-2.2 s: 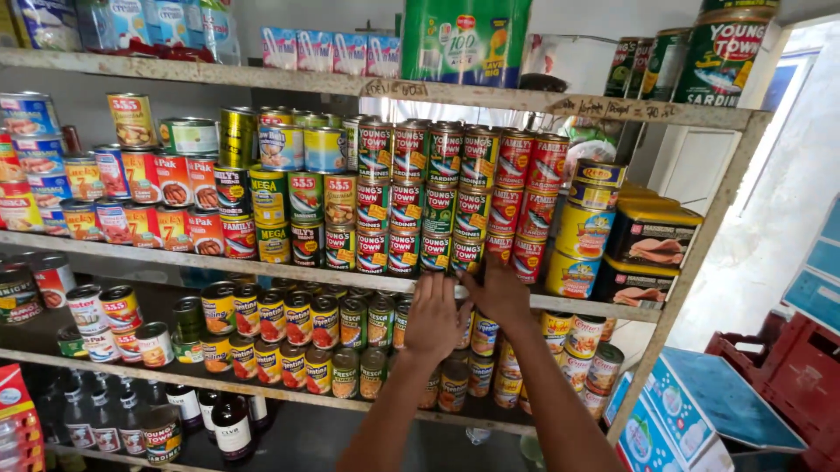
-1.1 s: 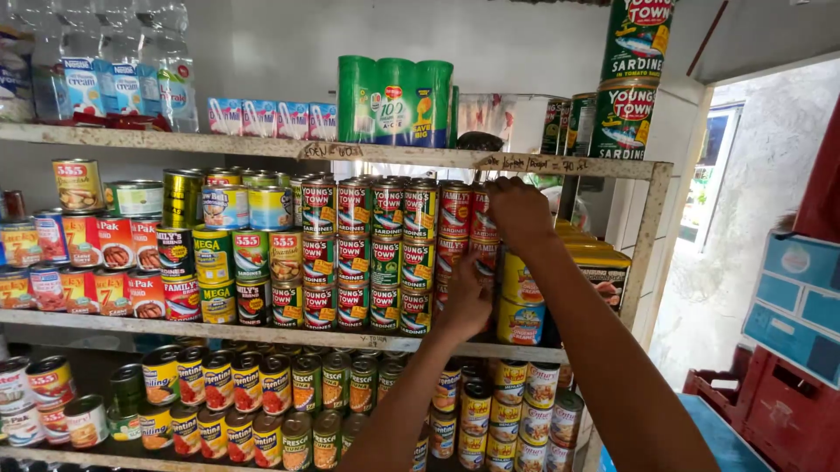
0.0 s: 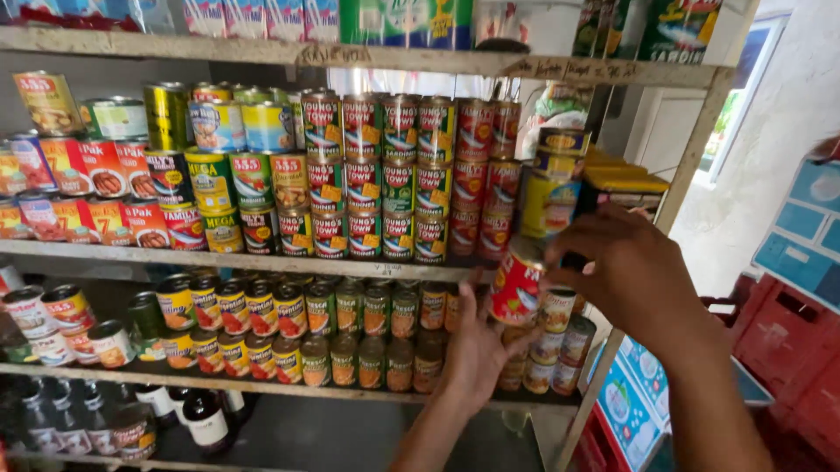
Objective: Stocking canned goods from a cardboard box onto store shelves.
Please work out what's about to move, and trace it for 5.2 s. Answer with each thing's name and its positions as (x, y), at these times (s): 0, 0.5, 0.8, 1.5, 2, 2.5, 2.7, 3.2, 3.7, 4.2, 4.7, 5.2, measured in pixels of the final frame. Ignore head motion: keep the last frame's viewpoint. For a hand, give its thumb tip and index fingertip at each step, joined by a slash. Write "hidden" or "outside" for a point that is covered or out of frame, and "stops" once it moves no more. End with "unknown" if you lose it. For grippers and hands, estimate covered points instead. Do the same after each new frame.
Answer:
red Family's sardine can: (517, 286) outside outside outside outside hidden hidden hidden hidden hidden hidden hidden
red Family's sardine can: (503, 186) (503, 186) (503, 186) (503, 186) (503, 186) (503, 186) (503, 186) (503, 186) (499, 195) (496, 191) (494, 205) (441, 375)
left hand: (462, 287)/(481, 269) outside outside outside outside outside outside (408, 465)/(417, 420) (477, 288)/(470, 247) (507, 293)/(492, 250) (492, 279)/(466, 244) (412, 378)/(451, 380)
right hand: (548, 278)/(558, 262) outside outside outside outside outside outside (417, 461)/(421, 411) (492, 227)/(495, 190) (498, 192)/(507, 177) (500, 212)/(507, 187) (431, 349)/(448, 324)

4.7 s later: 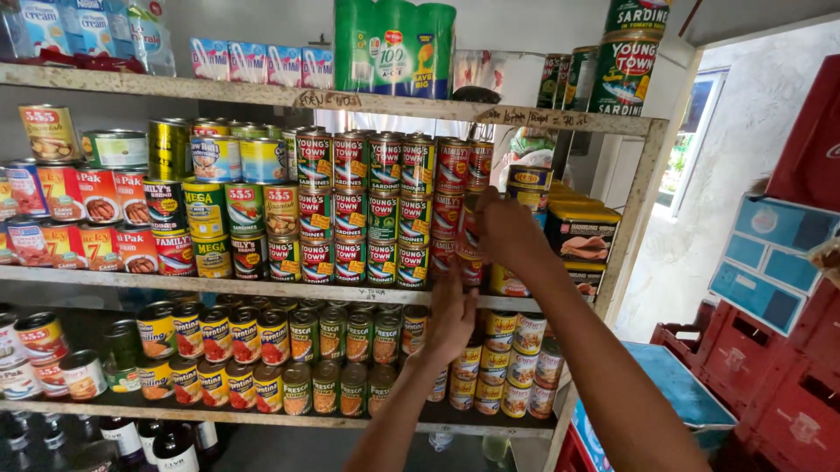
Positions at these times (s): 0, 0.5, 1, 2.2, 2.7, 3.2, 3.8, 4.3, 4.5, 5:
red Family's sardine can: (478, 220) (426, 379) outside outside outside stops
red Family's sardine can: (470, 266) (470, 266) (470, 266) (470, 266) (470, 266) (470, 266) (470, 266) (464, 286) (463, 283) (462, 296)
left hand: (477, 290)/(452, 258) (404, 385)/(440, 387) outside outside outside outside (422, 436)/(427, 397) (463, 340)/(455, 297) (461, 339)/(459, 320) (466, 340)/(439, 286)
right hand: (483, 226)/(489, 203) (424, 352)/(439, 329) outside outside outside outside (439, 426)/(439, 417) (467, 296)/(476, 268) (471, 302)/(477, 259) (473, 306)/(475, 290)

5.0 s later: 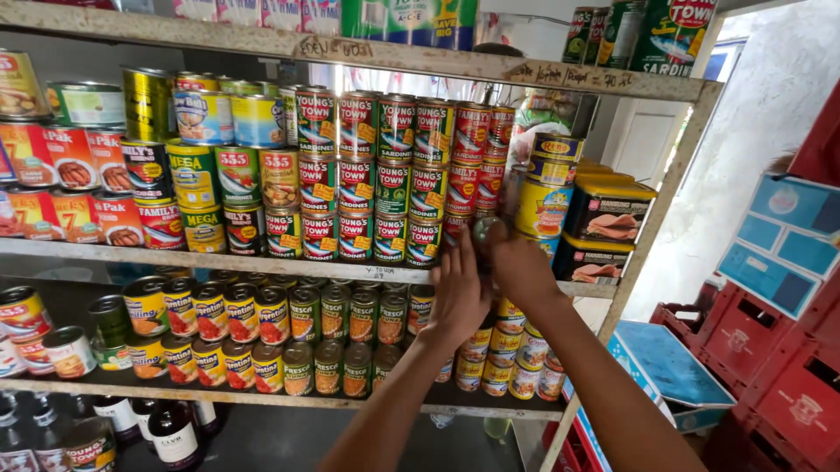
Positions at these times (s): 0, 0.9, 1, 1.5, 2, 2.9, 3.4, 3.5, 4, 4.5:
red Family's sardine can: (487, 239) (395, 438) (380, 468) outside outside outside stops
left hand: (488, 290)/(460, 229) outside/(396, 421) outside/(384, 453) outside outside outside outside outside (435, 381)/(444, 339) (456, 292)/(454, 241)
right hand: (496, 253)/(499, 235) outside/(413, 385) outside/(389, 437) outside outside outside outside outside (448, 371)/(439, 350) (454, 230)/(474, 195)

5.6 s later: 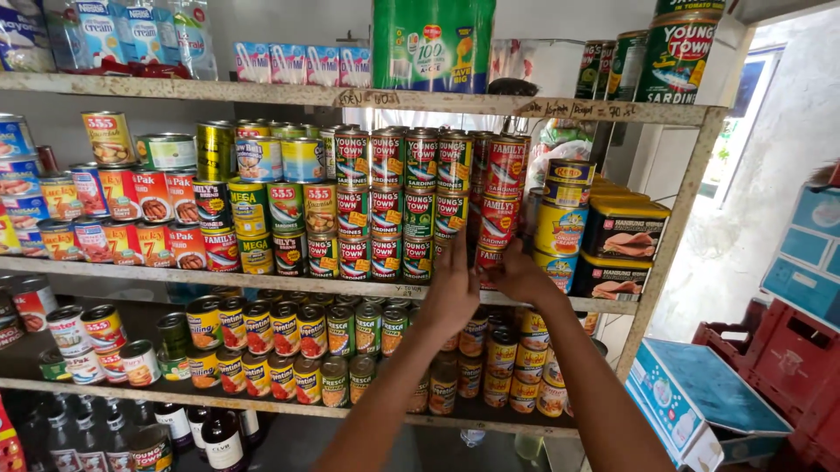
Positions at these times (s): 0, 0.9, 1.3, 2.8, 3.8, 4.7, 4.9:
red Family's sardine can: (507, 165) (507, 154) (507, 192) outside hidden hidden hidden
left hand: (473, 272)/(458, 223) (511, 172)/(509, 128) (529, 214)/(494, 157) outside outside (481, 400)/(492, 340) (497, 309)/(498, 255)
right hand: (483, 271)/(513, 240) (505, 258)/(515, 200) (512, 263)/(532, 214) outside outside (487, 392)/(487, 347) (510, 298)/(513, 253)

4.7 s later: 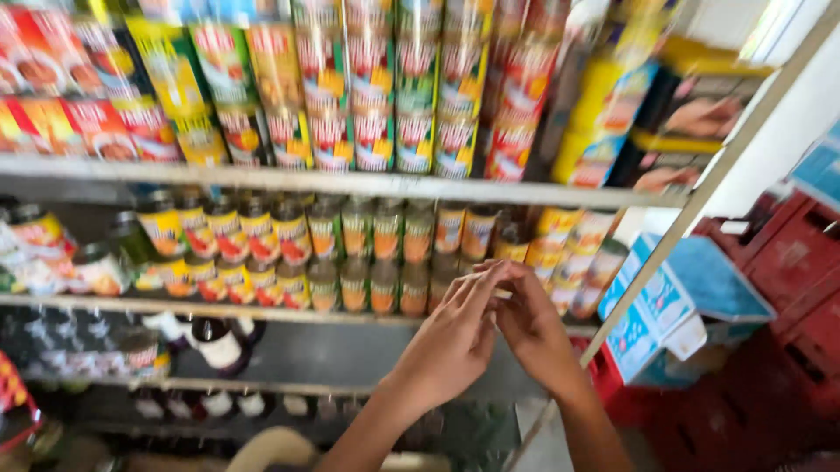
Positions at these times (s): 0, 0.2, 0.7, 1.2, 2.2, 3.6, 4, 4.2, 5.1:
red Family's sardine can: (528, 79) (528, 79) (513, 83) (531, 143) outside (430, 451) outside stops
left hand: (490, 325)/(505, 259) (514, 222)/(522, 149) (506, 200)/(496, 140) (467, 187)/(483, 172) outside outside outside/(411, 460) outside/(414, 446) (517, 281)/(523, 218)
right hand: (494, 313)/(496, 264) (527, 206)/(535, 148) (492, 105)/(549, 56) (521, 160)/(575, 104) outside/(427, 458) outside/(422, 462) outside/(417, 465) outside/(421, 452) (540, 230)/(562, 187)

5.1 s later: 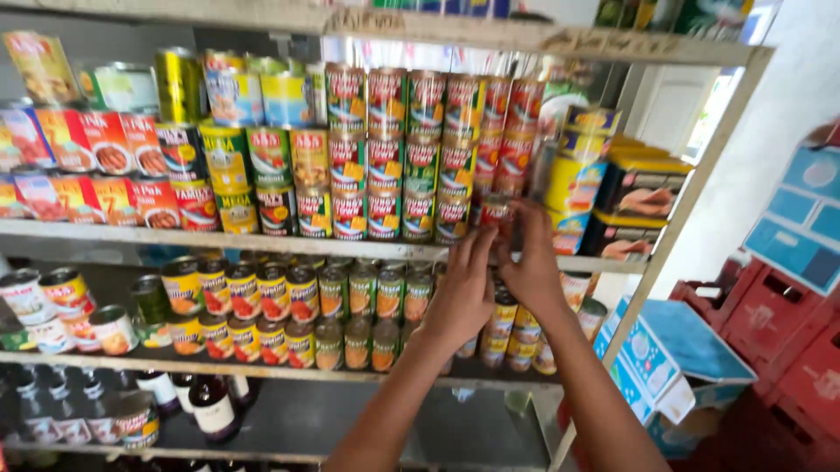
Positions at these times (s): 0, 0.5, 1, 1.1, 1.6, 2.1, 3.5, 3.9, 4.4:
red Family's sardine can: (493, 215) (492, 218) (472, 317) (458, 361) outside outside hidden outside hidden
left hand: (486, 281)/(488, 227) (477, 278)/(477, 237) (480, 349)/(458, 300) (463, 396)/(444, 346) outside outside outside outside/(424, 461) (469, 322)/(472, 262)
right hand: (503, 239)/(515, 202) (485, 237)/(513, 199) (487, 321)/(498, 289) (475, 362)/(483, 328) outside outside outside outside/(435, 462) (482, 298)/(488, 258)

